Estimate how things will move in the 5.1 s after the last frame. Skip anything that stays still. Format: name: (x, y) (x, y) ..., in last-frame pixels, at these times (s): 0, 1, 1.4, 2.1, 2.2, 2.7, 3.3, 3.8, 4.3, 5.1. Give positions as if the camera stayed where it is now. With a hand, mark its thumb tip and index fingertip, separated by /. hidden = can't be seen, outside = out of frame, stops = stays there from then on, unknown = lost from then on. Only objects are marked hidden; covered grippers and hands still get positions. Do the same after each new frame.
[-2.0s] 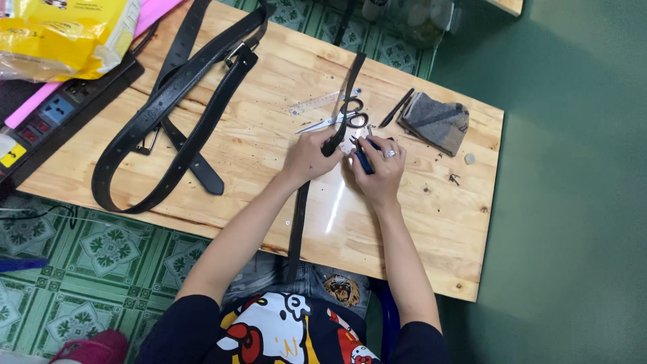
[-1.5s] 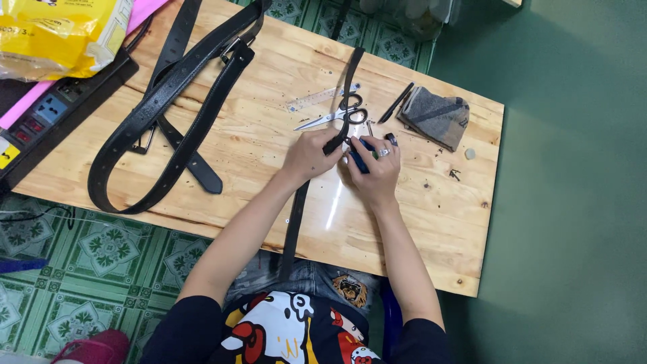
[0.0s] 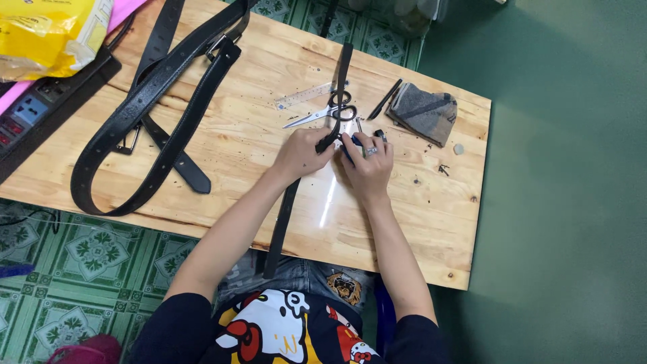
black leather strap: (322, 146) (319, 137) (325, 132) (326, 136) (325, 136) (324, 137) (327, 135) (326, 138) (332, 135) (318, 134)
blue-handled cutting pliers: (349, 148) (353, 149) (357, 149) (358, 149) (357, 150) (353, 149) (360, 149) (355, 149) (362, 147) (355, 150)
left hand: (333, 144)/(325, 146) (333, 131)/(337, 130) (332, 133)/(340, 125) (335, 140)/(344, 125) (335, 139)/(342, 121) (332, 140)/(339, 124) (334, 140)/(341, 122) (333, 141)/(340, 123) (330, 143)/(339, 124) (324, 131)/(318, 141)
right hand: (345, 144)/(343, 135) (346, 144)/(349, 133) (348, 143)/(352, 133) (347, 141)/(354, 130) (347, 142)/(353, 132) (344, 142)/(350, 131) (347, 141)/(355, 130) (344, 144)/(350, 132) (351, 140)/(361, 129) (344, 145)/(350, 134)

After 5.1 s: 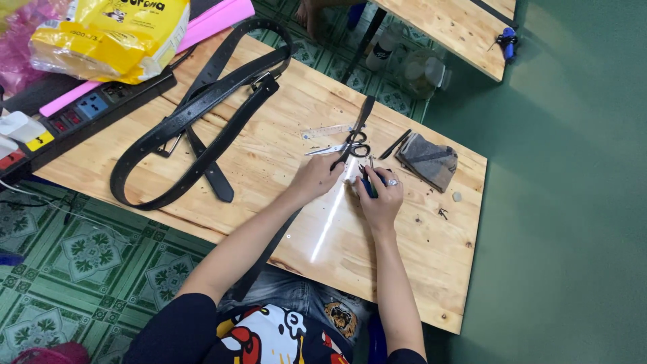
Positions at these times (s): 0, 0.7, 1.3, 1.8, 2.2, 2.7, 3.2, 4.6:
left hand: (343, 161)/(335, 170) (344, 164)/(335, 172) (345, 158)/(338, 174) (342, 176)/(340, 177) (341, 175)/(337, 179) (343, 179)/(340, 183) (343, 175)/(341, 178) (347, 173)/(354, 166)

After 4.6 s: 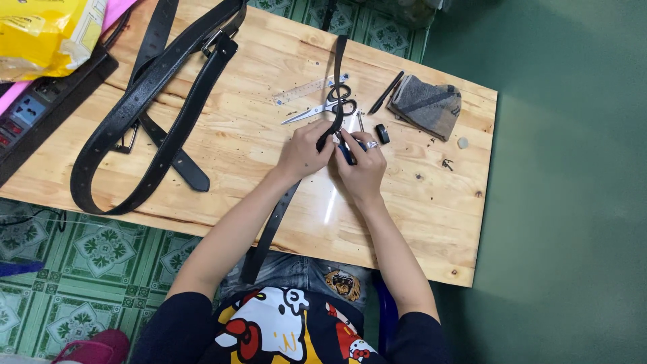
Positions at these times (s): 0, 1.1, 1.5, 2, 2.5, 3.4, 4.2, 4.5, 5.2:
right hand: (337, 143)/(342, 131) (340, 140)/(346, 127) (339, 142)/(345, 130) (347, 137)/(354, 123) (341, 139)/(346, 128) stops

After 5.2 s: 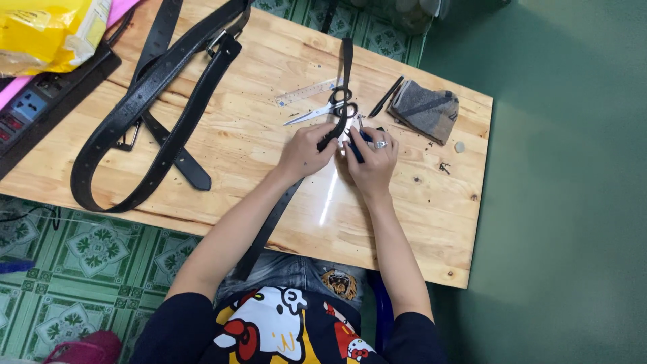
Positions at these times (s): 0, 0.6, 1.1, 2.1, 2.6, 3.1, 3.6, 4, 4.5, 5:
black leather strap: (322, 144) (324, 143) (323, 141) (324, 139) (315, 134) (310, 148) (305, 148) (316, 158) (321, 138) (318, 141)
left hand: (334, 140)/(339, 128) (335, 141)/(341, 130) (334, 142)/(341, 131) (334, 134)/(337, 143) (329, 128)/(326, 128) (315, 115)/(321, 122) (322, 120)/(330, 109) (339, 140)/(341, 121) (336, 137)/(339, 118) (332, 140)/(340, 122)

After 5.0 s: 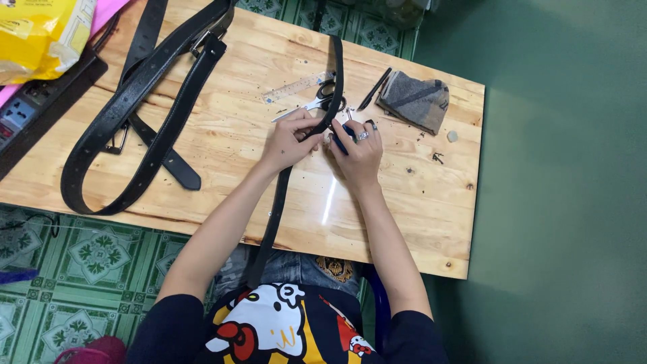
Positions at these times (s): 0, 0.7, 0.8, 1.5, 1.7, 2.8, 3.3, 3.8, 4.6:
left hand: (320, 135)/(326, 116) (316, 125)/(317, 109) (313, 122)/(306, 89) (320, 125)/(322, 126) (323, 134)/(321, 134) (323, 138)/(327, 127) (323, 136)/(327, 127) (322, 139)/(325, 127) (313, 123)/(312, 118)

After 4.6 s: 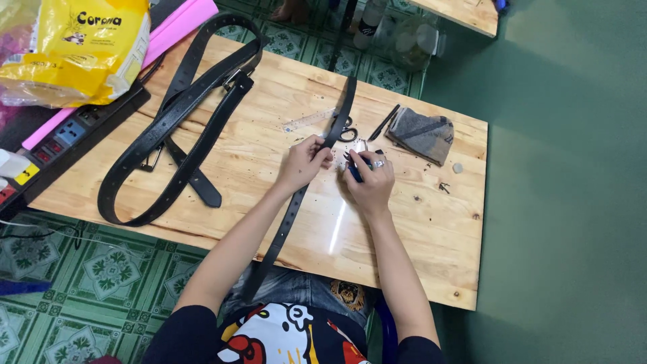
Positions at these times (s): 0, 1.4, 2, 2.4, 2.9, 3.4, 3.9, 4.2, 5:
black leather strap: (316, 155) (315, 155) (325, 156) (321, 162) (327, 162) (326, 160) (328, 160) (325, 160) (320, 158)
left hand: (328, 151)/(327, 146) (325, 148)/(323, 158) (326, 148)/(331, 162) (330, 158)/(339, 161) (321, 161)/(338, 164) (322, 158)/(338, 162) (323, 161)/(337, 167) (323, 157)/(332, 168) (332, 154)/(327, 168)
right hand: (350, 162)/(350, 153) (346, 167)/(357, 166) (341, 163)/(350, 154) stops

